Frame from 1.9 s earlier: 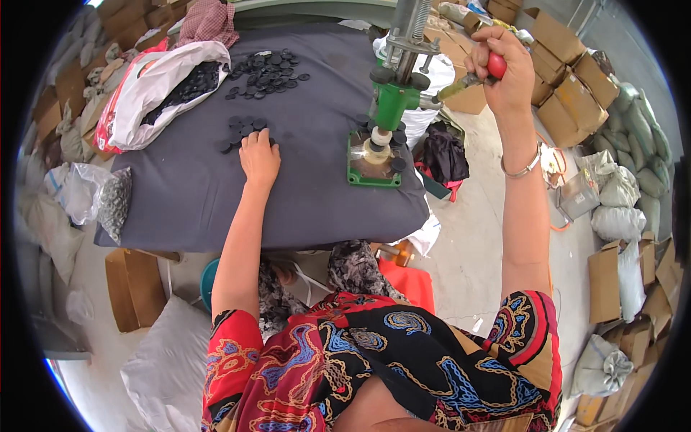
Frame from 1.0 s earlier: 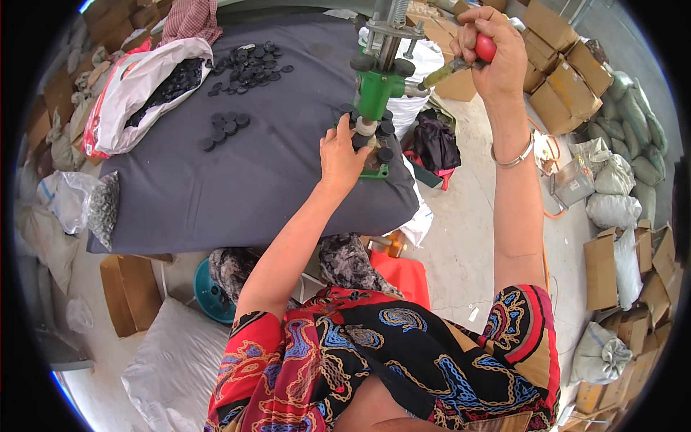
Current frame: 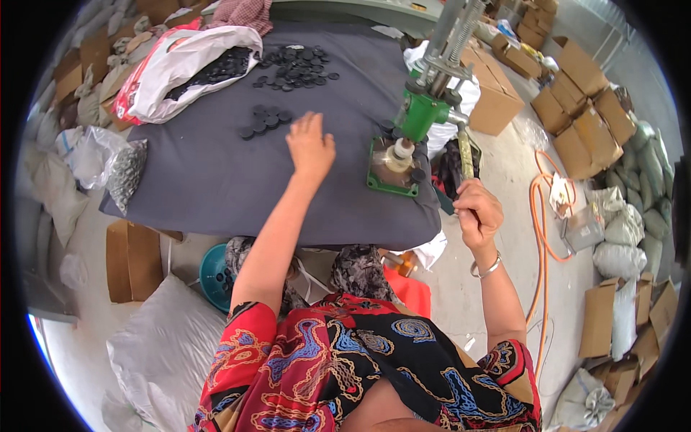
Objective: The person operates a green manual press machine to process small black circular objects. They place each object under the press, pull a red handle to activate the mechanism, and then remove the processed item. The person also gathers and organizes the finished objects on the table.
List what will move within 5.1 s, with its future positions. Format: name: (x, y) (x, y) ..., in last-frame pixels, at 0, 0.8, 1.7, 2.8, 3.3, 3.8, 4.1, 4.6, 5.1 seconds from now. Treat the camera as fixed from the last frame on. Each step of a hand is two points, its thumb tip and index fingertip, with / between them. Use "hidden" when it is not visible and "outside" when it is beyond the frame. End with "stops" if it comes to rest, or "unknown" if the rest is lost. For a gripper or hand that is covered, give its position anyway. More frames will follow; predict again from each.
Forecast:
press lever with red knob: (469, 178) (511, 111) (502, 130) (508, 107) (508, 106) (509, 113) (497, 136) (475, 167) (506, 115)
black plastic disc: (246, 133) (283, 151) (398, 154) hidden hidden hidden hidden hidden hidden
black plastic disc: (259, 127) (259, 127) (259, 127) (303, 151) (392, 162) (400, 152) (401, 151) hidden hidden
left hand: (327, 136)/(318, 114) (287, 160)/(279, 142) (398, 161)/(385, 128) (300, 157)/(299, 142) (386, 170)/(383, 141) (397, 163)/(386, 133) (401, 161)/(388, 130) (333, 146)/(335, 130) (303, 130)/(299, 118)
right hand: (463, 208)/(459, 206) (530, 85)/(515, 80) (528, 115)/(510, 107) (527, 79)/(510, 72) (528, 79)/(512, 72) (530, 90)/(514, 82) (525, 133)/(508, 123) (472, 196)/(471, 192) (526, 92)/(509, 85)

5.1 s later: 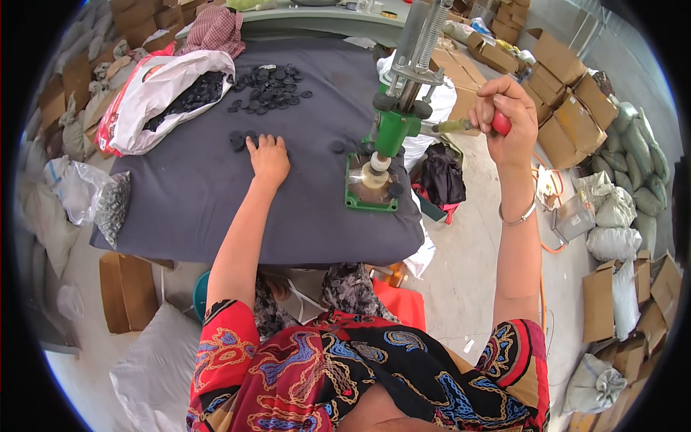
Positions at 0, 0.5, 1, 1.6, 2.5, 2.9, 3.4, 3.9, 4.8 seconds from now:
press lever with red knob: (480, 124) (482, 123) (482, 125) (445, 190) (479, 120) (479, 118) (481, 111) (483, 114) (458, 176)
black plastic disc: (268, 140) (310, 174) (374, 171) (353, 164) hidden hidden hidden hidden hidden
black plastic disc: (255, 144) (255, 144) (255, 144) (255, 144) (274, 155) (281, 160) (359, 179) (375, 172) hidden
left hand: (282, 152)/(278, 140) (313, 183)/(308, 162) (374, 181)/(363, 148) (356, 172)/(344, 142) (285, 161)/(280, 147) (284, 169)/(279, 154) (360, 186)/(352, 152) (378, 178)/(360, 145) (289, 184)/(282, 167)
right hand: (500, 98)/(481, 93) (502, 96)/(484, 91) (503, 99)/(485, 92) (440, 227)/(436, 223) (501, 91)/(484, 88) (498, 87)/(481, 84) (497, 78)/(478, 74) (500, 81)/(478, 74) (463, 192)/(456, 188)

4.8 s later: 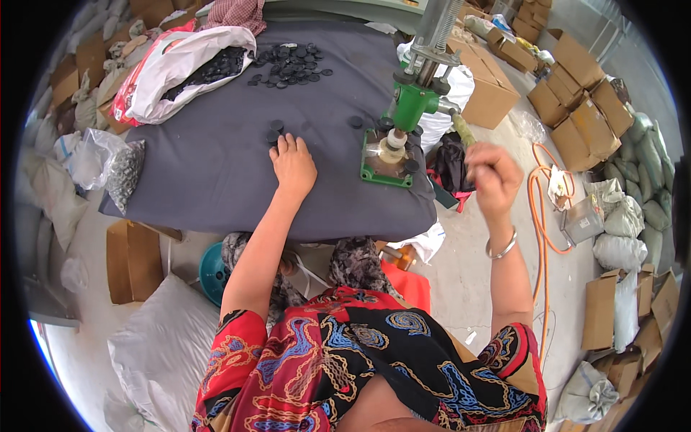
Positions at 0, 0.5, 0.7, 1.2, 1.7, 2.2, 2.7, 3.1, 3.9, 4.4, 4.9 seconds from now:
press lever with red knob: (473, 151) (497, 95) (498, 96) (498, 108) (462, 167) (497, 101) (500, 88) (488, 121) (493, 93) (498, 87) (495, 115)
black plastic disc: (287, 141) (318, 155) (375, 155) (394, 147) hidden hidden hidden hidden hidden hidden hidden
black plastic disc: (272, 137) (272, 137) (272, 137) (272, 137) (272, 137) (288, 140) (390, 150) (392, 147) hidden hidden hidden
black plastic disc: (276, 126) (276, 126) (276, 126) (276, 126) (276, 126) (276, 126) (276, 126) (276, 126) (281, 127) (385, 153) (390, 148)
left hand: (304, 157)/(298, 139) (320, 163)/(314, 142) (377, 164)/(369, 133) (398, 154)/(381, 122) (325, 136)/(317, 115) (296, 144)/(287, 132) (393, 160)/(379, 128) (398, 154)/(381, 123) (283, 135)/(277, 121) (384, 164)/(378, 133) (394, 155)/(375, 124)
right hand: (477, 168)/(471, 163) (514, 64)/(498, 60) (515, 66)/(498, 60) (517, 86)/(500, 79) (456, 198)/(452, 196) (515, 75)/(497, 70) (517, 58)/(498, 52) (514, 114)/(496, 106) (509, 64)/(493, 61) (511, 54)/(497, 50) (508, 96)/(491, 92)

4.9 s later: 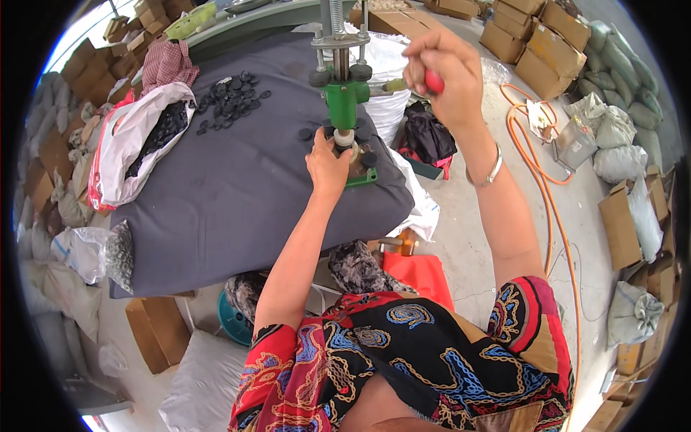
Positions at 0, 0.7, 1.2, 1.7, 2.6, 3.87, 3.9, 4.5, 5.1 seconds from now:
press lever with red knob: (416, 82) (416, 113) (397, 28) stops
left hand: (351, 153)/(322, 130) (302, 142)/(298, 124) (296, 136)/(296, 124) (322, 125)/(323, 125) (315, 119)/(321, 116) (210, 277)/(207, 267) (207, 280)/(204, 270) (180, 226)/(176, 219) (199, 242)/(192, 229)
right hand: (426, 54)/(406, 58) (423, 121)/(411, 116) outside (351, 111)/(353, 120) (358, 123)/(353, 122) (376, 167)/(373, 163) (367, 173)/(364, 168) (220, 116)/(223, 109) (205, 92)/(211, 84)

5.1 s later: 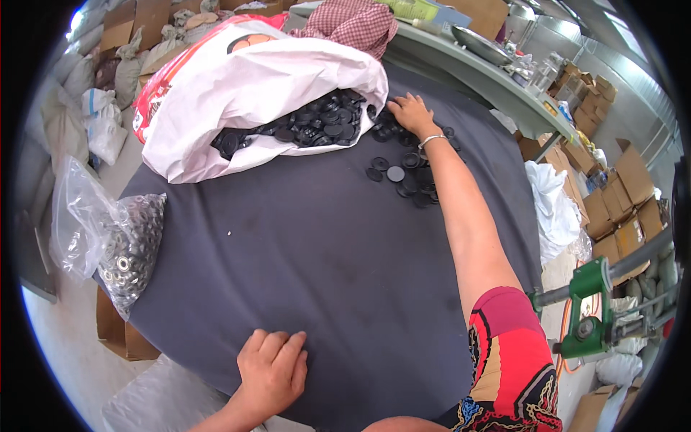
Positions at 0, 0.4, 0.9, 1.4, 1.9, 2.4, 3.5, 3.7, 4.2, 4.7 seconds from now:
pile of black plastic discs: (410, 160) (423, 171) (416, 195) (418, 210) (422, 213) (413, 236) (420, 239) (397, 244) (397, 242) (398, 280)
left hand: (299, 354)/(303, 338) (303, 349)/(307, 332) (299, 349)/(302, 336) (296, 346)/(301, 332) (300, 347)/(304, 334) (297, 341)/(301, 330) (298, 337)/(301, 326) (291, 334)/(293, 325) (290, 323)/(293, 315) (291, 316)/(295, 310)
right hand: (388, 104)/(395, 99) (395, 144)/(402, 145) (367, 124)/(378, 119) (398, 156)/(402, 154) (425, 155)/(427, 142) (407, 143)/(417, 144) (367, 194)/(371, 180) (376, 199)/(381, 176) (433, 231)/(437, 214) (374, 262)/(380, 225)

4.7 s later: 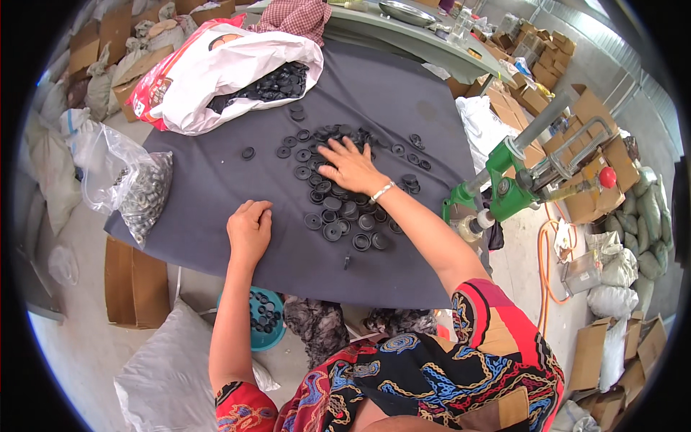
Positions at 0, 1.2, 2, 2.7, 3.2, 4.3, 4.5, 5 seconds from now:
pile of black plastic discs: (345, 189) (347, 173) (328, 179) (327, 174) (348, 168) (331, 188) (332, 185) (340, 179)
left hand: (267, 211)/(268, 207) (316, 236)/(317, 204) (225, 187)/(210, 172) (222, 188)/(215, 178) (252, 188)/(251, 179) (222, 221)/(208, 212) stops
right hand: (321, 171)/(324, 148) (325, 181)/(324, 157) (312, 201)/(309, 178) (259, 207)/(255, 199) (262, 200)/(261, 194) (296, 265)/(283, 240) (271, 278)/(264, 244) (239, 249)/(238, 213)

